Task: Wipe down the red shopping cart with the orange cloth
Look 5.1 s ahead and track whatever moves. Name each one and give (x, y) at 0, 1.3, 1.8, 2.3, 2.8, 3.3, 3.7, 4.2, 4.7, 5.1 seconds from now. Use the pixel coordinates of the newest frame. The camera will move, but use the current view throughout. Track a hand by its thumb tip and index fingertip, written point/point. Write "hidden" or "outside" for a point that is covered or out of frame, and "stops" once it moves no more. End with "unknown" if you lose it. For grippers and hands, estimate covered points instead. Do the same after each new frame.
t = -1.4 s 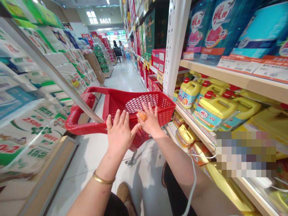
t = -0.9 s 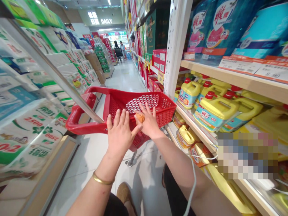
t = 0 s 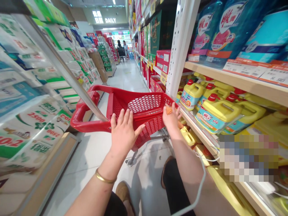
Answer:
orange cloth: (169, 111) (143, 118) (139, 119) (146, 117) (159, 112) (160, 115) (162, 117) (155, 121) (149, 119) (140, 119)
right hand: (164, 108)/(164, 105) (142, 115)/(140, 110) (137, 117)/(135, 110) (143, 114)/(142, 110) (154, 111)/(153, 108) (156, 110)/(157, 107) (160, 111)/(160, 106) (155, 110)/(155, 108) (146, 114)/(145, 111) (137, 117)/(135, 115)

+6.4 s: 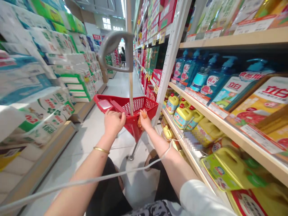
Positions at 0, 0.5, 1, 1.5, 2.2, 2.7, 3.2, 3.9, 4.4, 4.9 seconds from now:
red shopping cart: (130, 115) (134, 128) (139, 126) (141, 124) (147, 132) (149, 130) stops
orange cloth: (142, 118) (156, 129) (161, 123) (162, 120) (173, 131) (153, 136) (148, 140) (155, 139) (153, 138) (142, 146)
left hand: (124, 113)/(123, 118) (132, 123)/(132, 115) (125, 115)/(121, 117) (129, 121)/(125, 127) (134, 132)/(132, 127) (134, 137)/(132, 123) (130, 131)/(130, 121) (132, 133)/(132, 122) (126, 133)/(128, 124) (129, 132)/(129, 123)
right hand: (140, 112)/(140, 110) (157, 123)/(152, 119) (146, 118)/(149, 118) (157, 119)/(158, 120) (168, 127)/(168, 128) (152, 139)/(146, 126) (145, 136)/(143, 126) (153, 137)/(151, 126) (150, 137)/(147, 130) (139, 142)/(137, 131)

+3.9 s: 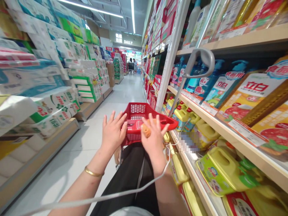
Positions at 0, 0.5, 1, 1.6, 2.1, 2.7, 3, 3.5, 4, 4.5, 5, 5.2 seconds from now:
orange cloth: (147, 131) (144, 129) (133, 135) (134, 133) (131, 135) (142, 133) (159, 136) (160, 135) (153, 138) (147, 135) (134, 134) (162, 135)
right hand: (145, 129)/(144, 119) (141, 128)/(139, 122) (130, 130)/(130, 121) (132, 129)/(132, 120) (128, 131)/(128, 123) (134, 130)/(139, 119) (157, 124)/(161, 115) (159, 124)/(160, 118) (153, 126)/(154, 119) (146, 128)/(147, 120) (131, 131)/(131, 120) (159, 127)/(160, 120)

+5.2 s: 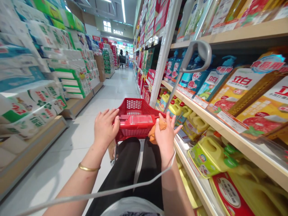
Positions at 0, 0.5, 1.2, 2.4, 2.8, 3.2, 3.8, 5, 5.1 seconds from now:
orange cloth: (158, 128) (154, 131) (142, 129) (130, 129) (152, 124) (159, 131) (159, 129) (157, 126) (136, 130)
right hand: (155, 120)/(155, 114) (151, 122)/(152, 114) (136, 124)/(138, 112) (129, 125)/(129, 115) (147, 121)/(149, 112) (159, 119)/(159, 113) (158, 119)/(159, 113) (152, 122)/(152, 114) (134, 126)/(133, 117)

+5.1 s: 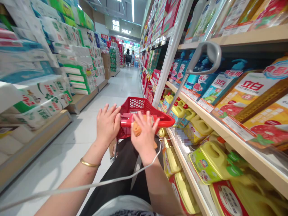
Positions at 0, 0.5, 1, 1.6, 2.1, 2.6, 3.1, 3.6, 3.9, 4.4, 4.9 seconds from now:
orange cloth: (137, 129) (154, 128) (163, 127) (158, 128) (162, 130) (150, 133) (135, 128) (129, 128) (159, 130) (154, 132) (139, 129)
right hand: (135, 124)/(135, 115) (150, 123)/(149, 117) (158, 124)/(157, 117) (157, 121)/(157, 114) (162, 120)/(161, 115) (151, 122)/(150, 115) (134, 124)/(133, 115) (125, 125)/(125, 115) (159, 121)/(159, 115) (154, 121)/(155, 114) (138, 122)/(139, 113)

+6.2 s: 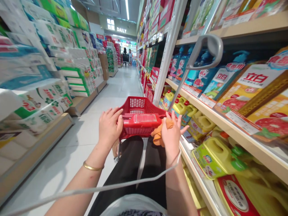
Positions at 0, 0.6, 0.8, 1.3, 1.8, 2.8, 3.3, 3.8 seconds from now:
orange cloth: (161, 131) (161, 131) (148, 126) (161, 125) (160, 130) (145, 130) (133, 129) (136, 128)
right hand: (162, 119)/(162, 113) (161, 120)/(161, 114) (144, 123)/(144, 114) (159, 120)/(159, 113) (161, 119)/(161, 113) (146, 120)/(146, 113) (129, 125)/(129, 115) (133, 124)/(133, 114)

